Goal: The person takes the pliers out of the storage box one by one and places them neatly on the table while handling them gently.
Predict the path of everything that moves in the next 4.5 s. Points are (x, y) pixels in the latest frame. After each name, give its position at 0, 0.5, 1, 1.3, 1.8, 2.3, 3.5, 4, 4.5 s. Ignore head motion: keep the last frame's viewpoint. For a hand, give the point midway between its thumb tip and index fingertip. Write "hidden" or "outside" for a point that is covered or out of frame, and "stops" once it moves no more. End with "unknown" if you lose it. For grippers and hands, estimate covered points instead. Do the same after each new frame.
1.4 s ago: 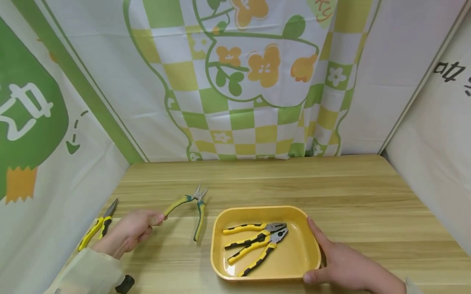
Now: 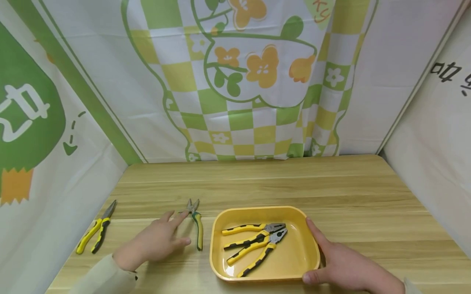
olive and teal pliers: (191, 216) (190, 216) (186, 215) (182, 215) (182, 215) (170, 210) (143, 207) (138, 206) (133, 205)
left hand: (184, 223) (197, 227) (186, 230) (181, 232) (179, 231) (166, 221) (140, 215) unknown

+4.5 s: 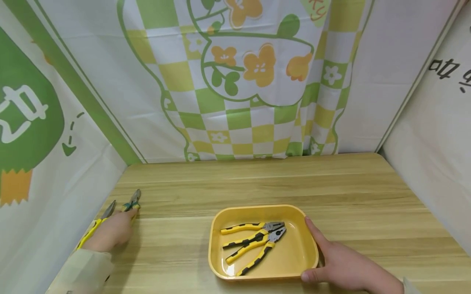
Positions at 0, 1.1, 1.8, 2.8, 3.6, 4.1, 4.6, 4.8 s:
olive and teal pliers: (132, 205) (123, 209) (119, 216) (120, 215) (117, 219) stops
left hand: (128, 214) (121, 217) (118, 224) (131, 221) (200, 222) (225, 233) (229, 244) (228, 247)

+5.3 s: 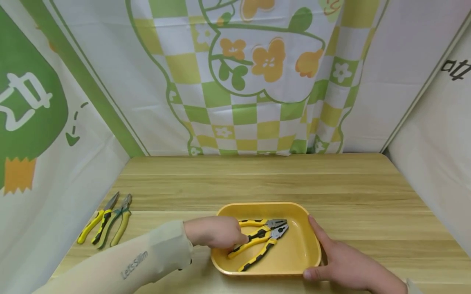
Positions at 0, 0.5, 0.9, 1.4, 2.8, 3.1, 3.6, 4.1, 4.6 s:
yellow and black pliers: (267, 239) (267, 240) (270, 241) (272, 240) (267, 240) (265, 237) (267, 229) (267, 209) (256, 192)
left hand: (234, 242) (234, 245) (231, 251) (238, 247) (232, 233) (229, 230) (228, 225) (227, 215) (219, 207)

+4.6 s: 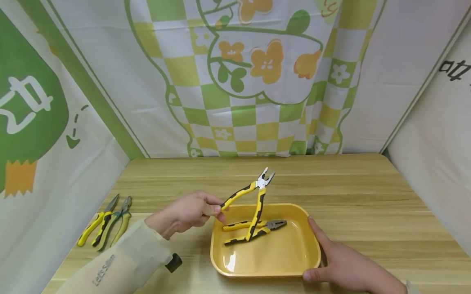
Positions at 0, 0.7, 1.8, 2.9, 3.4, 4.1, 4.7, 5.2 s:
yellow and black pliers: (255, 193) (220, 178) (199, 206) (199, 210) (200, 209) (200, 210) (197, 211) (185, 213)
left hand: (219, 208) (192, 198) (171, 220) (175, 222) (204, 221) (200, 233) (196, 235) (181, 237)

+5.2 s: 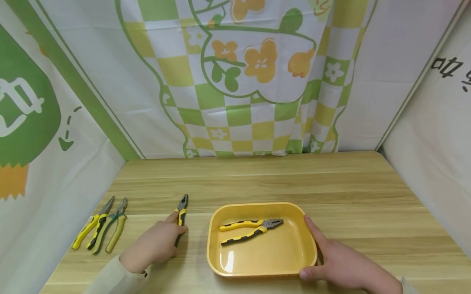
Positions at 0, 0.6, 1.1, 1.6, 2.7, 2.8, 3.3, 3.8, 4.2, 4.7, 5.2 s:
yellow and black pliers: (180, 214) (160, 216) (149, 215) hidden (140, 213) stops
left hand: (177, 238) (159, 240) (147, 238) unknown

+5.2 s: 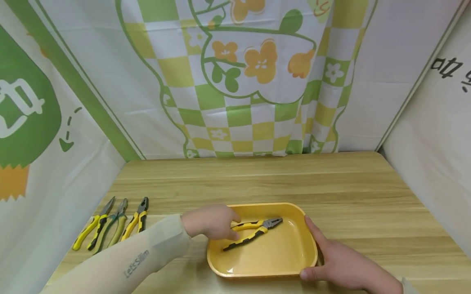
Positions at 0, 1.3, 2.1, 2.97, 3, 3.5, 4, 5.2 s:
yellow and black pliers: (257, 228) (257, 228) (258, 229) (259, 221) (258, 219) (247, 206) (233, 195) (194, 209)
left hand: (233, 228) (225, 225) (221, 232) (225, 231) (225, 231) (217, 225) (208, 217) (176, 228)

